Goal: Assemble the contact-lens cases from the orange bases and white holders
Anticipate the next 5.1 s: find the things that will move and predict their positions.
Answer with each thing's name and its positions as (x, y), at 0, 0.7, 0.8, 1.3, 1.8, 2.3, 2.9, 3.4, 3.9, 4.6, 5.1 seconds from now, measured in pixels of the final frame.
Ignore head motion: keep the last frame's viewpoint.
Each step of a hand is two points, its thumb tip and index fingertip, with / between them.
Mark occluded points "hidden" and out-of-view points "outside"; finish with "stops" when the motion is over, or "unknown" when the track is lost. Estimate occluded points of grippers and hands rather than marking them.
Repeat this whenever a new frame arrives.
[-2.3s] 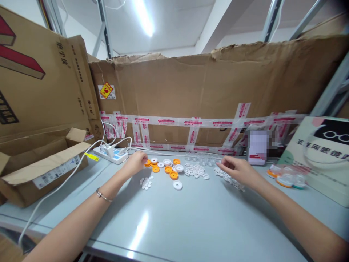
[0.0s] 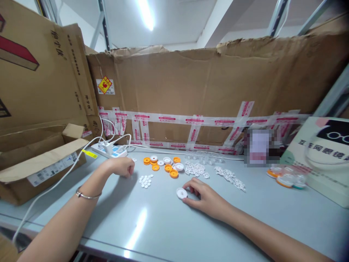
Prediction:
left hand: (127, 177)/(130, 176) (126, 176)/(128, 178) (128, 175)/(130, 176) (178, 192)/(179, 191) (178, 191)/(179, 192) (176, 190)/(179, 190) (178, 188)/(181, 189) (180, 188)/(183, 190) (179, 188)/(183, 191) (178, 189)/(183, 193) (177, 186)/(182, 189)
right hand: (185, 198)/(184, 194) (186, 199)/(183, 191) (186, 200)/(183, 191) (182, 197)/(179, 190) (181, 196)/(179, 191) (182, 196)/(178, 186) (183, 191)/(180, 188) (184, 191)/(180, 188) (183, 191)/(179, 187) (183, 192)/(178, 190) (184, 191)/(180, 191)

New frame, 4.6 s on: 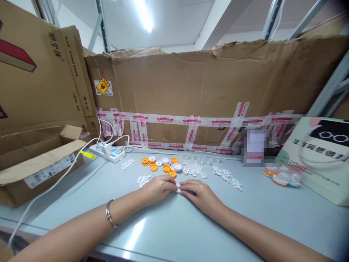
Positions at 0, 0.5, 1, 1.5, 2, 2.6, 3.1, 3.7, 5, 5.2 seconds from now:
small white gear: hidden hidden hidden (168, 178) (178, 186) (178, 187) hidden hidden hidden hidden
small white gear: hidden hidden hidden hidden hidden hidden hidden (150, 179) (178, 188) (178, 188)
left hand: (175, 189)/(180, 192) (173, 186)/(179, 189) (149, 176)/(151, 177) (165, 178)/(168, 180) (176, 186)/(179, 187) (173, 188)/(178, 191) (150, 172)/(153, 174) (150, 179)/(152, 182) (176, 193)/(179, 191) (175, 193)/(178, 192)
right hand: (180, 192)/(175, 190) (181, 191)/(177, 191) (181, 192)/(178, 189) (180, 193)/(178, 185) (180, 193)/(178, 185) (180, 193)/(179, 184) (178, 197)/(179, 184) (182, 185)/(182, 181) (184, 190)/(179, 193) (184, 191)/(178, 193)

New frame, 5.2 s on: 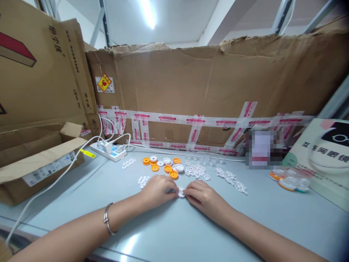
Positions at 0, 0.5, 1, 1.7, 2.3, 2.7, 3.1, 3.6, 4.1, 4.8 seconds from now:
white round cap: (181, 193) (181, 193) (181, 193) (182, 194) (182, 193) (181, 193) (184, 193) (187, 187) stops
orange round base: (174, 175) (174, 175) (174, 175) (174, 175) (174, 175) (175, 174) (174, 177) (170, 181) (173, 186) (173, 185)
left hand: (178, 196)/(181, 194) (178, 196)/(181, 195) (178, 195)/(181, 195) (176, 194)/(179, 197) (177, 194)/(180, 197) (175, 179)/(176, 180) (173, 181)/(173, 182) (172, 185)/(173, 178) (182, 190)/(184, 190) (181, 188)/(181, 191)
right hand: (188, 194)/(181, 196) (190, 194)/(182, 196) (191, 195)/(181, 196) (189, 193)/(187, 201) (192, 192)/(183, 195) (183, 200)/(179, 191) (186, 202)/(182, 189) (186, 194)/(184, 182) stops

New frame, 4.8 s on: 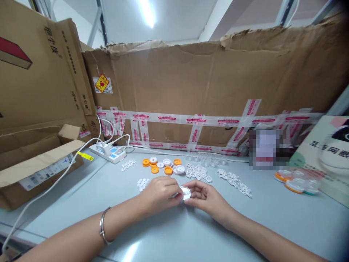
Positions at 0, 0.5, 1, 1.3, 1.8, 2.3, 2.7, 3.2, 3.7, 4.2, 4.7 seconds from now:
orange round base: (172, 189) (172, 188) (171, 188) (176, 181) (177, 183) (179, 184) (182, 186) (183, 188) (183, 188) (183, 190) (181, 191)
left hand: (180, 193)/(181, 196) (181, 197)/(184, 197) (174, 198)/(178, 184) (177, 187)/(180, 178) (179, 182)/(181, 178) (180, 191)/(183, 178) (183, 192)/(186, 185) (184, 192)/(189, 193) (184, 191)/(186, 195) (184, 194)/(186, 195) (187, 198)/(187, 194)
right hand: (184, 203)/(183, 189) (185, 199)/(184, 187) (186, 195)/(184, 183) (187, 194)/(184, 182) (186, 195)/(182, 181) (187, 194)/(182, 180) (185, 195)/(180, 183) (184, 196)/(178, 183) (183, 196)/(186, 185) (184, 198)/(187, 189) (184, 199)/(188, 189)

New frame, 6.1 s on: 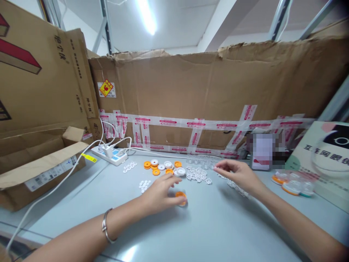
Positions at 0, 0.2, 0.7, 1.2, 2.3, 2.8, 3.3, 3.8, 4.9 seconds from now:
white lens holder frame: (215, 168) (197, 185) (186, 185) (176, 175) (185, 184) (186, 186) (188, 189) (189, 193) (186, 186)
white perforated lens basket: (209, 181) (209, 181) (209, 181) (208, 180) (192, 184) (191, 186) (191, 189) (192, 193) (188, 186)
left hand: (186, 200)/(185, 184) (187, 189)/(190, 185) (188, 187)/(184, 187) (176, 175)/(175, 177) (185, 183)/(184, 186) (187, 185)/(186, 187) (188, 188)/(187, 192) (188, 196)/(187, 188) (187, 185)/(183, 185)
right hand: (214, 169)/(215, 172) (203, 192)/(195, 192) (197, 203)/(182, 198) (210, 182)/(208, 178) (190, 187)/(190, 180) (188, 188)/(186, 183) (186, 192)/(191, 189) (187, 199)/(196, 192) (188, 187)/(187, 186)

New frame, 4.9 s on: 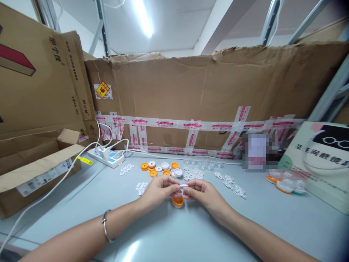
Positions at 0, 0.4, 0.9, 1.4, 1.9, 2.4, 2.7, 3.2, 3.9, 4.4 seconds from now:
white perforated lens basket: hidden hidden (195, 181) (196, 181) (197, 178) (193, 178) (192, 181) (190, 186) (185, 187) (185, 190)
left hand: (183, 186)/(179, 187) (181, 184)/(177, 187) (181, 185)/(177, 189) (181, 186)/(177, 189) (181, 186)/(177, 188) (181, 185)/(177, 189) (181, 185)/(177, 188) (181, 185)/(177, 188) (181, 187)/(178, 189) (182, 192)/(176, 193)
right hand: (184, 188)/(184, 188) (197, 171)/(196, 177) (196, 181)/(195, 185) (194, 177)/(198, 180) (194, 180)/(199, 177) (191, 180)/(196, 182) (191, 182)/(187, 176) (188, 183)/(189, 182) (184, 190)/(182, 184) (183, 193)/(187, 189)

